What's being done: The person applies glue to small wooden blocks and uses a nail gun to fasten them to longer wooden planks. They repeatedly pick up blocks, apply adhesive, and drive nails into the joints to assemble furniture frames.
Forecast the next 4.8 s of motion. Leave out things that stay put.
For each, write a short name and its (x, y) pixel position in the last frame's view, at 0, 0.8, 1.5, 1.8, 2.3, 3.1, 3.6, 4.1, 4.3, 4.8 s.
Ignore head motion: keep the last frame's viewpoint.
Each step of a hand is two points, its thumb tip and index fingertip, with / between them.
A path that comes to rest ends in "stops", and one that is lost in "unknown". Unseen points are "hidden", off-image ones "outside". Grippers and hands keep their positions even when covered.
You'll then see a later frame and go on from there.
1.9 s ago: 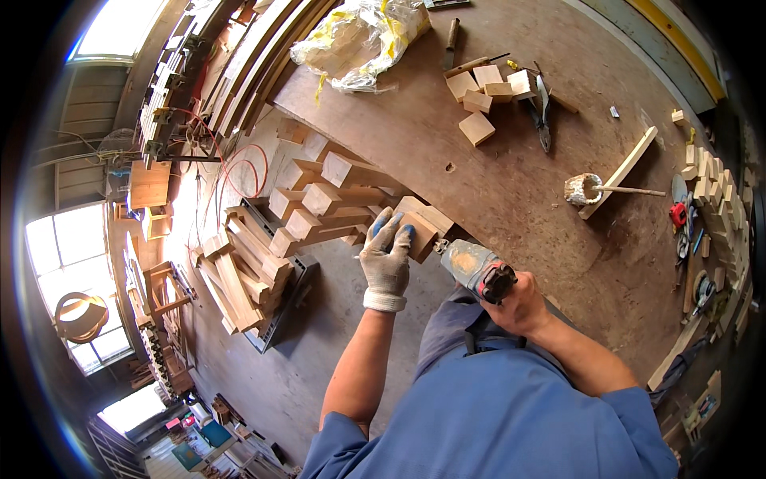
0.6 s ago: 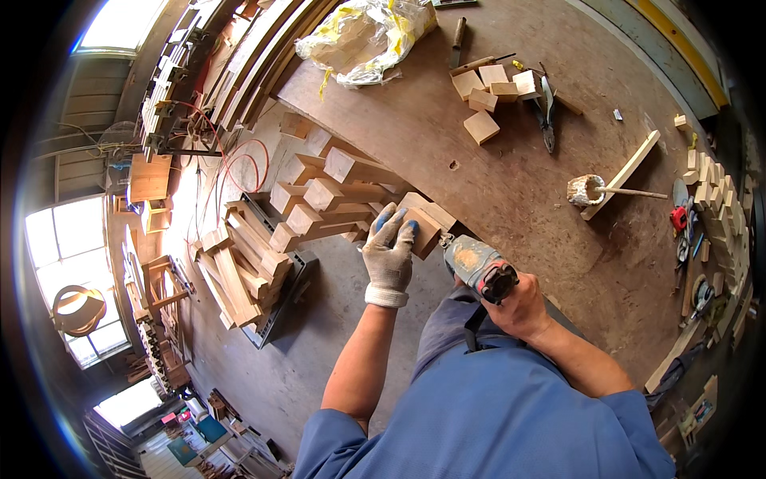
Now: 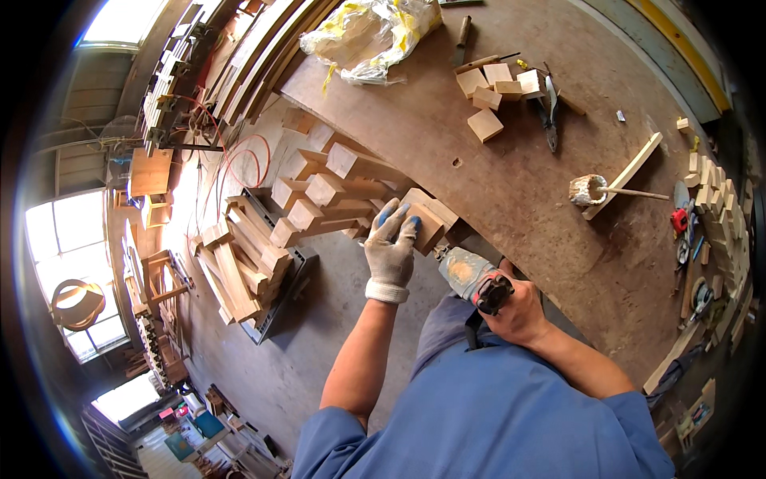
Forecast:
grey pneumatic nail gun: (472, 277) (483, 279) (546, 261) (559, 258) (550, 261) (523, 260) (508, 256) (497, 241) stops
long wooden plank with attached blocks: (427, 220) (427, 220) (427, 220) (428, 219) (424, 225) (432, 235) stops
left hand: (413, 221)/(407, 206) (414, 221)/(407, 206) (417, 224)/(396, 204) (433, 251)/(408, 198) (432, 249)/(389, 192) (430, 238)/(399, 200) (421, 233)/(414, 206) (422, 231)/(407, 200) stops
right hand: (483, 299)/(485, 283) (490, 304)/(494, 290) (543, 292)/(550, 285) (558, 283)/(564, 281) (549, 288)/(555, 284) (523, 292)/(531, 286) (512, 289)/(516, 277) (508, 273)/(509, 261) stops

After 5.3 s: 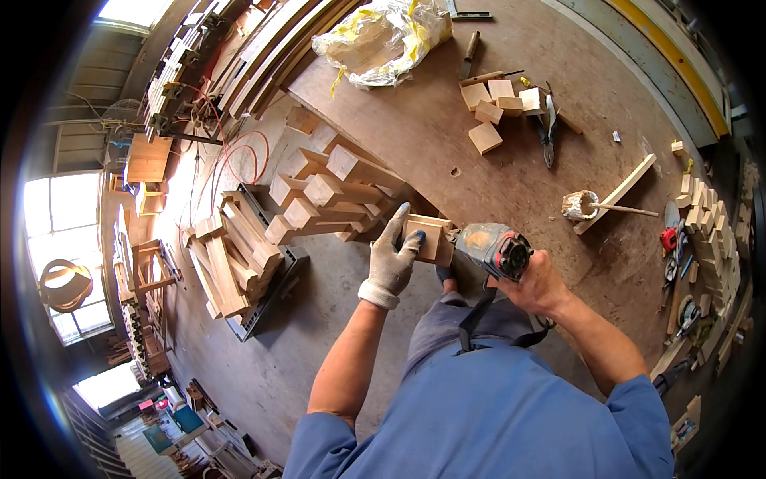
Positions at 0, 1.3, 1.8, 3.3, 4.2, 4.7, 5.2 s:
grey pneumatic nail gun: (493, 249) (484, 268) (538, 281) (635, 307) stops
long wooden plank with attached blocks: (430, 239) (429, 237) (430, 236) (420, 250) (392, 272) (316, 271) (358, 299)
left hand: (420, 235)/(405, 205) (419, 235)/(406, 205) (415, 230)/(405, 201) (425, 277)/(411, 228) (430, 277)/(423, 251) (428, 293)/(414, 275) (338, 300)/(349, 292)
right hand: (501, 279)/(499, 269) (496, 294)/(499, 286) (544, 313)/(546, 300) (438, 272)/(430, 225) (418, 291)/(402, 251) (337, 310)/(290, 241) (486, 270)/(500, 241)

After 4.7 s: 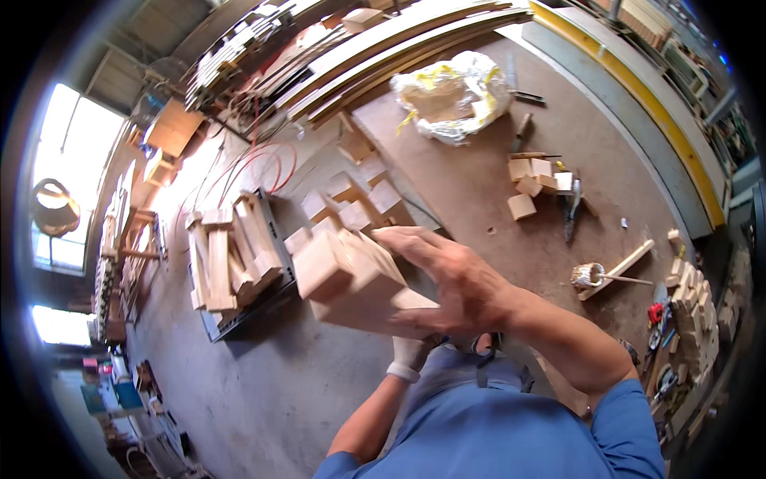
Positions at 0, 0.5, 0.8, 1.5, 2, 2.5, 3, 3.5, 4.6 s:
long wooden plank with attached blocks: (359, 285) (372, 327) (403, 330) (438, 312) (447, 286) (451, 271) (458, 272) (457, 276) (451, 270)
left hand: (443, 333)/(433, 314) (352, 323)/(362, 319) (357, 325)/(377, 320) (467, 307)/(463, 285) (424, 285)/(442, 286) (434, 270)/(428, 257) (445, 280)/(437, 262) (444, 287)/(435, 267) (432, 284)/(408, 265)
right hand: (406, 316)/(387, 241) (506, 317)/(517, 297) (491, 324)/(508, 305) (454, 340)/(444, 277) (470, 302)/(437, 253) (482, 303)/(493, 254) (483, 292)/(482, 269) (488, 294)/(484, 270) (514, 221)/(529, 211)

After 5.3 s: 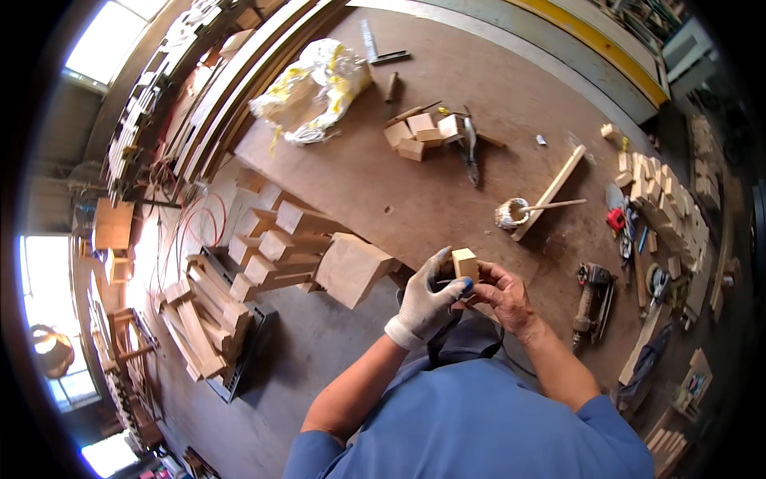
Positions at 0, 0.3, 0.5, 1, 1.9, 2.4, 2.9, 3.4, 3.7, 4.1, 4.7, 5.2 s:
small wooden block: (464, 266) (469, 252) (469, 247) (471, 236) (485, 228) (488, 228) (494, 232) (490, 229) (486, 224) (485, 222) (487, 225) (478, 223)
wooden glue applicator stick: (554, 205) (554, 205) (554, 206) (561, 204) (567, 216) (573, 220) (559, 224) (561, 228) (562, 241) (560, 247) (562, 242) (577, 221)
left hand: (465, 283)/(451, 251) (453, 257)/(467, 244) (442, 241)/(468, 241) (445, 231)/(466, 232) (461, 222)/(478, 225) (466, 220)/(485, 225) (470, 223)/(493, 229) (465, 221)/(489, 224) (461, 216)/(486, 220) (458, 216)/(482, 218) (461, 219)/(483, 223) (448, 216)/(477, 216)
right hand: (476, 287)/(468, 266) (522, 248)/(527, 241) (539, 215)/(545, 212) (557, 198)/(554, 204) (567, 208)/(561, 215) (588, 212)/(576, 218) (573, 216)/(561, 223) (571, 227)/(560, 228) (570, 239)/(559, 240) (565, 246)/(554, 246) (569, 238)/(557, 240) (587, 215)/(576, 218)

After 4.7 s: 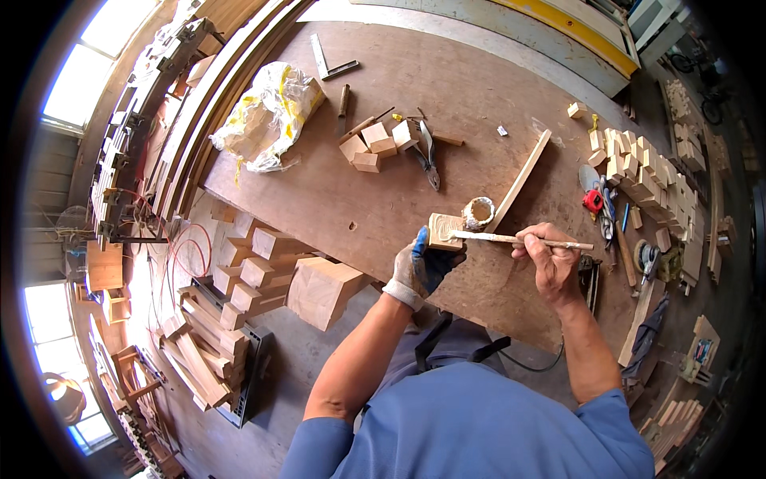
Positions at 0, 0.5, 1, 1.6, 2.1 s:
small wooden block: (446, 231) (433, 231) (337, 303) (312, 301) (313, 288)
wooden glue applicator stick: (522, 241) (539, 214) (511, 202) (521, 206) (521, 206)
left hand: (423, 226)/(448, 226) (406, 227)/(439, 221) (306, 320)/(325, 276) (303, 315)/(315, 286) (313, 304)/(327, 282)
right hand: (533, 234)/(521, 237) (552, 205)/(541, 209) (496, 208)/(497, 205) (483, 303)/(492, 272) (484, 312)/(489, 278)

